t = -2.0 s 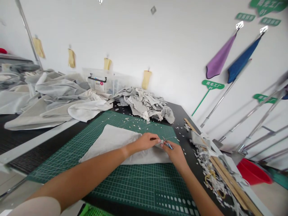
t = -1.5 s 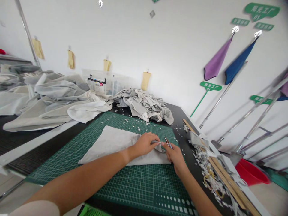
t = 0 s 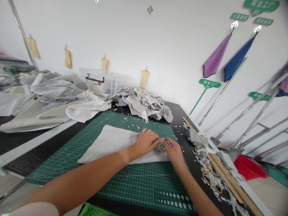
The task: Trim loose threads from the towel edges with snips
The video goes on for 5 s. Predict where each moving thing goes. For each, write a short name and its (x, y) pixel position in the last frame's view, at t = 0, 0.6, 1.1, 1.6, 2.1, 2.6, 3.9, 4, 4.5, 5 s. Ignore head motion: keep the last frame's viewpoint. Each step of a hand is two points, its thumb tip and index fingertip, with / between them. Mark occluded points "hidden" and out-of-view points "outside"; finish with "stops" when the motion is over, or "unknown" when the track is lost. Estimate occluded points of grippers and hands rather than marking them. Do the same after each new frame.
light gray towel: (122, 143) (122, 143) (122, 143) (122, 143) (122, 143) (122, 143) (123, 143) (123, 143) (123, 142) (131, 150)
left hand: (160, 141)/(159, 142) (160, 140)/(158, 141) (160, 140)/(159, 140) (159, 139)/(160, 140) (157, 137)/(158, 137) (158, 137)/(159, 139) (158, 140)/(160, 140) (158, 139)/(160, 140) (160, 139)/(158, 138) (160, 132)/(156, 133)
right hand: (163, 140)/(161, 142) (163, 140)/(161, 141) (164, 140)/(161, 139) (165, 139)/(162, 142) (163, 140)/(161, 145) (163, 142)/(163, 148) (165, 139)/(162, 145) (163, 140)/(160, 144) (162, 141)/(161, 144) (160, 142)/(163, 149)

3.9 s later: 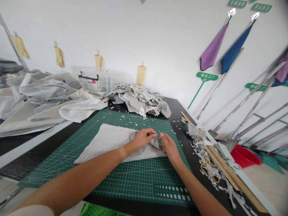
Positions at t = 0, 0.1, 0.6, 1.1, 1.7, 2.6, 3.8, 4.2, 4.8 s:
blue-handled thread snips: hidden hidden (164, 138) (163, 139) (179, 128) (222, 114) (241, 113) (250, 109) (163, 130)
light gray towel: (120, 141) (120, 141) (120, 140) (128, 147) (135, 131) (143, 137) (139, 129) (130, 137) (124, 163)
left hand: (156, 135)/(157, 136) (156, 135)/(157, 135) (157, 135)/(156, 134) (157, 128)/(153, 129) (146, 88)/(141, 92) (123, 29)/(119, 44) (106, 58)/(110, 66) (115, 85)/(116, 86) (147, 122)/(149, 120)
right hand: (162, 135)/(159, 141) (160, 135)/(158, 140) (159, 137)/(159, 140) (158, 138)/(161, 144) (174, 130)/(182, 139) (211, 117)/(219, 133) (214, 111)/(215, 111) (218, 107)/(216, 110) (157, 131)/(158, 133)

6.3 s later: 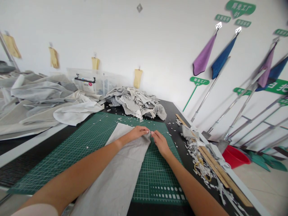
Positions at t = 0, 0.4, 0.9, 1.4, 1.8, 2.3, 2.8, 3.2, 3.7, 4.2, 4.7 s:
blue-handled thread snips: hidden hidden hidden hidden hidden hidden hidden (153, 135) (151, 137) (154, 148) (181, 120)
light gray towel: (121, 171) (121, 171) (121, 171) (121, 171) (121, 171) (120, 171) (120, 170) (120, 170) (122, 165) (137, 143) (119, 111)
left hand: (149, 132)/(150, 133) (149, 132)/(150, 133) (149, 133)/(149, 133) (149, 133)/(150, 134) (149, 133)/(150, 134) (149, 133)/(150, 134) (149, 132)/(150, 134) (149, 133)/(150, 133) (147, 118)/(148, 119) (126, 84)/(128, 83) (99, 64)/(101, 64)
right hand: (154, 133)/(152, 138) (153, 134)/(152, 138) (152, 134)/(152, 138) (152, 134)/(152, 139) (151, 134)/(152, 139) (152, 135)/(152, 139) (155, 131)/(152, 134) (151, 137)/(153, 139) (148, 141)/(156, 143) (152, 160)/(161, 157) (175, 123)/(181, 127)

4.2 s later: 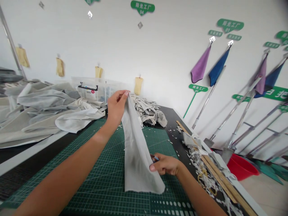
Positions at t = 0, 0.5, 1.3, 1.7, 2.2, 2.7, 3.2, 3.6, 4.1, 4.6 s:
blue-handled thread snips: (154, 158) (181, 128) (171, 133) (177, 135) (173, 134) (164, 130) (151, 122) (147, 117) (143, 106) (147, 103)
light gray towel: (137, 153) (121, 122) (157, 164) (97, 90) (72, 119) (71, 121) (68, 117) (71, 118) (76, 119) (76, 119)
left hand: (127, 93)/(129, 92) (103, 77)/(105, 76) (160, 147)/(162, 149) (94, 89)/(95, 86) (82, 120)/(82, 115) (84, 120)/(84, 116) (78, 114)/(78, 112) unknown
right hand: (153, 170)/(162, 167) (175, 131)/(181, 135) (163, 134)/(166, 141) (171, 136)/(168, 137) (169, 135)/(165, 138) (159, 133)/(157, 135) (148, 123)/(149, 129) (146, 115)/(147, 119) (143, 108)/(146, 106) (147, 104)/(147, 105)

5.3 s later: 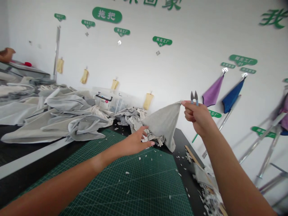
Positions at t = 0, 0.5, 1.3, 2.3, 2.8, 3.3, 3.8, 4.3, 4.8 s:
blue-handled thread snips: (194, 99) (253, 99) (254, 116) outside outside (149, 162) (136, 154) stops
gray towel with light hem: (166, 123) (186, 189) (187, 162) (175, 128) (137, 207) (132, 213) (128, 212) (128, 211) outside
left hand: (153, 143)/(149, 128) (163, 145)/(162, 143) (167, 137)/(164, 138) (149, 104)/(148, 105) (107, 197)/(106, 202) (132, 157)/(129, 153) (125, 151)/(127, 149) (126, 148)/(125, 149) (133, 152)/(131, 155)
right hand: (182, 103)/(185, 105) (224, 107)/(244, 119) (231, 121)/(255, 135) (252, 128)/(269, 143) outside (145, 165)/(143, 167) (135, 154)/(134, 153) (136, 155)/(135, 153) (136, 153)/(136, 149)

